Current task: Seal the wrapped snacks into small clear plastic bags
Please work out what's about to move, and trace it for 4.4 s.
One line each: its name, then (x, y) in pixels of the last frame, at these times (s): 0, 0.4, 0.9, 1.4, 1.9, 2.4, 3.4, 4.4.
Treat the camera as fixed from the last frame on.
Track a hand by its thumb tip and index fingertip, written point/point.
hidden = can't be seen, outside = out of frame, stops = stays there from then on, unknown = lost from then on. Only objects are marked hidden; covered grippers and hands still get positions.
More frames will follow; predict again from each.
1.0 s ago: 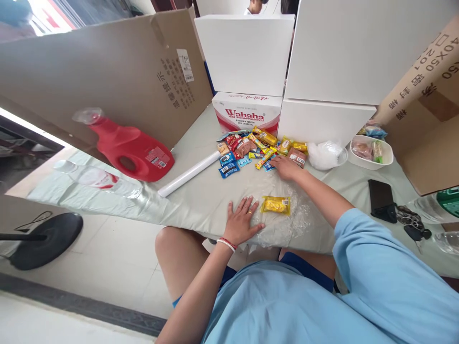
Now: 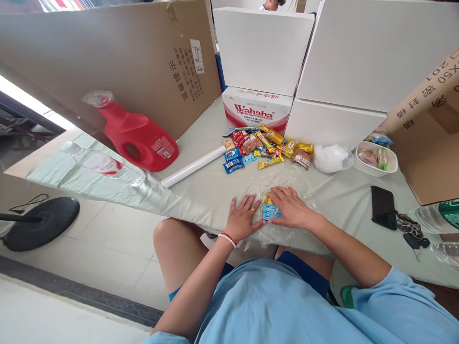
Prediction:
yellow snack packet: (270, 200) (279, 204) (277, 205) (278, 206) (277, 203) (277, 207) (286, 203) (276, 208)
light blue snack packet: (271, 211) (286, 211) (284, 203) (284, 204) (286, 202) (286, 204) (287, 196) (283, 200)
clear plastic bag: (284, 212) (284, 212) (284, 212) (284, 212) (284, 212) (287, 211) (285, 190) (283, 202)
left hand: (265, 222)/(262, 201) (265, 222)/(262, 201) (264, 222)/(262, 201) (265, 222)/(262, 201) (253, 223)/(256, 204) (259, 229)/(262, 230) (283, 204)/(287, 201) unknown
right hand: (270, 217)/(267, 194) (290, 213)/(276, 203) (283, 196)/(275, 195) (289, 207)/(277, 196) (294, 214)/(286, 192) (316, 225)/(311, 227) (289, 175)/(287, 170) (289, 207)/(278, 207)

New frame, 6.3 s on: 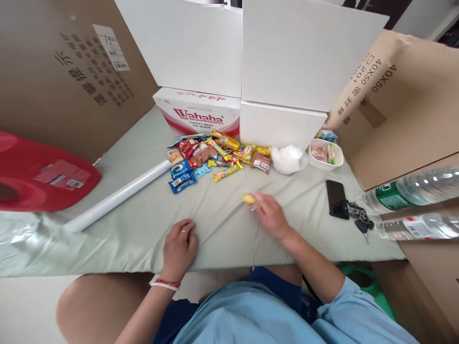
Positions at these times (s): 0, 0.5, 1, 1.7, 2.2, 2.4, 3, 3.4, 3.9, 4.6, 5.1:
yellow snack packet: (249, 200) (293, 172) (328, 150) stops
clear plastic bag: (250, 202) (294, 173) (328, 151) stops
clear plastic bag: hidden hidden hidden (296, 156) (306, 154) (309, 153) (247, 225) (235, 235) (233, 243) (230, 243) (235, 246)
left hand: (193, 231)/(198, 225) (195, 234)/(200, 228) (197, 233)/(200, 228) (197, 234)/(201, 228) (196, 234)/(201, 229) (196, 234)/(201, 232) (204, 244)/(205, 235) (218, 247)/(219, 248) (226, 245)/(232, 244) (220, 245)/(227, 244) (218, 246)/(222, 247)

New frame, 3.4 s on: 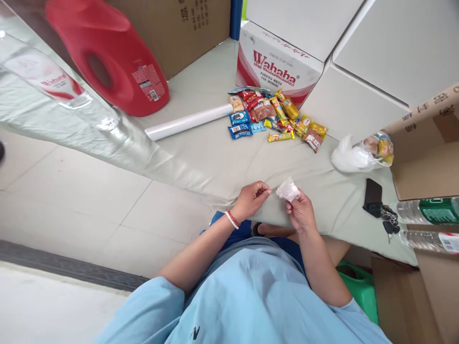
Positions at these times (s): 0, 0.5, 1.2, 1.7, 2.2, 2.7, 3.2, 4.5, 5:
clear plastic bag: (288, 190) (283, 196) (281, 195) (287, 198) (288, 197) (282, 187) (282, 186) (270, 187) (253, 169)
left hand: (273, 194)/(271, 196) (276, 196)/(280, 197) (274, 193)/(276, 196) (273, 193)/(272, 196) (262, 182)/(255, 184) (264, 187)/(258, 189) (271, 192)/(263, 188) (272, 196)/(259, 182) (258, 174)/(260, 175)
right hand: (284, 198)/(289, 195) (282, 202)/(281, 198) (296, 194)/(294, 197) (304, 200)/(305, 202) (301, 205)/(302, 210) (299, 208)/(301, 215) (283, 200)/(280, 202) (276, 184)/(280, 191) (293, 185)/(292, 189)

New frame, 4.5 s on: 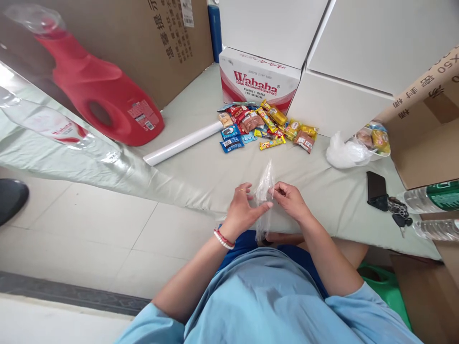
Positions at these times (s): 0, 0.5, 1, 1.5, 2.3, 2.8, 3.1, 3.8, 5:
clear plastic bag: (265, 194) (246, 178) (252, 183) (268, 200) (268, 205) (265, 181) (263, 175) (274, 185) (268, 193)
left hand: (267, 203)/(253, 190) (251, 183)/(254, 183) (256, 190)/(257, 200) (257, 197)/(258, 202) (260, 188)/(259, 196) (233, 165)/(234, 175) (226, 161)/(220, 162) (241, 185)/(229, 196) (254, 171)/(253, 158)
right hand: (269, 190)/(275, 197) (286, 189)/(287, 192) (281, 180)/(283, 184) (285, 181)/(286, 183) (269, 209)/(271, 195) (294, 162)/(295, 168) (290, 163)/(292, 169) (311, 173)/(314, 165) (267, 135)/(268, 132)

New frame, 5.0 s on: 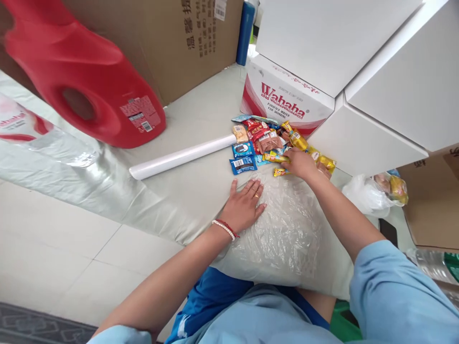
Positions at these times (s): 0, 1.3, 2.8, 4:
clear plastic bag: (278, 229) (278, 229) (276, 210) (273, 214)
yellow snack bar: (280, 171) (272, 219) (283, 225) (272, 226)
yellow snack bar: (275, 158) (273, 202) (283, 206) (280, 215)
right hand: (284, 162)/(285, 156) (278, 223)/(279, 201) (315, 225)/(311, 227) (284, 230)/(271, 226)

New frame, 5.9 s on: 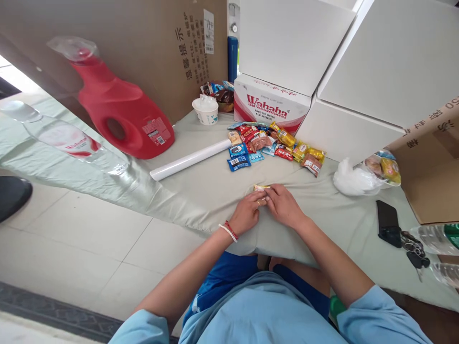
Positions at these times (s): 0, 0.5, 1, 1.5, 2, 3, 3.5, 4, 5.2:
clear plastic bag: (261, 193) (265, 191) (381, 183) (386, 161) (387, 151) hidden hidden hidden hidden
yellow snack bar: (262, 200) (263, 197) (378, 193) (381, 163) hidden hidden hidden hidden hidden
yellow snack bar: (260, 188) (267, 186) (382, 173) (391, 159) hidden hidden hidden hidden hidden
dark and yellow snack bar: (307, 193) (340, 190) (379, 185) (386, 162) hidden hidden hidden hidden hidden
white paper bowl: (207, 111) (207, 111) (207, 111) (207, 111) (207, 111) (207, 111) (205, 110) (221, 112) (276, 204)
wad of white plastic bags: (207, 102) (207, 102) (207, 102) (207, 102) (207, 102) (207, 102) (204, 101) (221, 108) (397, 182)
left hand: (257, 209)/(271, 202) (258, 208)/(259, 186) (245, 214)/(250, 206) (246, 212)/(252, 206) (246, 212)/(253, 208) (242, 212)/(249, 211) (208, 129)/(206, 115) (224, 125)/(224, 125) (265, 216)/(275, 211)
right hand: (267, 198)/(263, 192) (270, 197)/(265, 190) (389, 186)/(393, 176) (395, 160)/(398, 161) (406, 172)/(403, 166) unknown

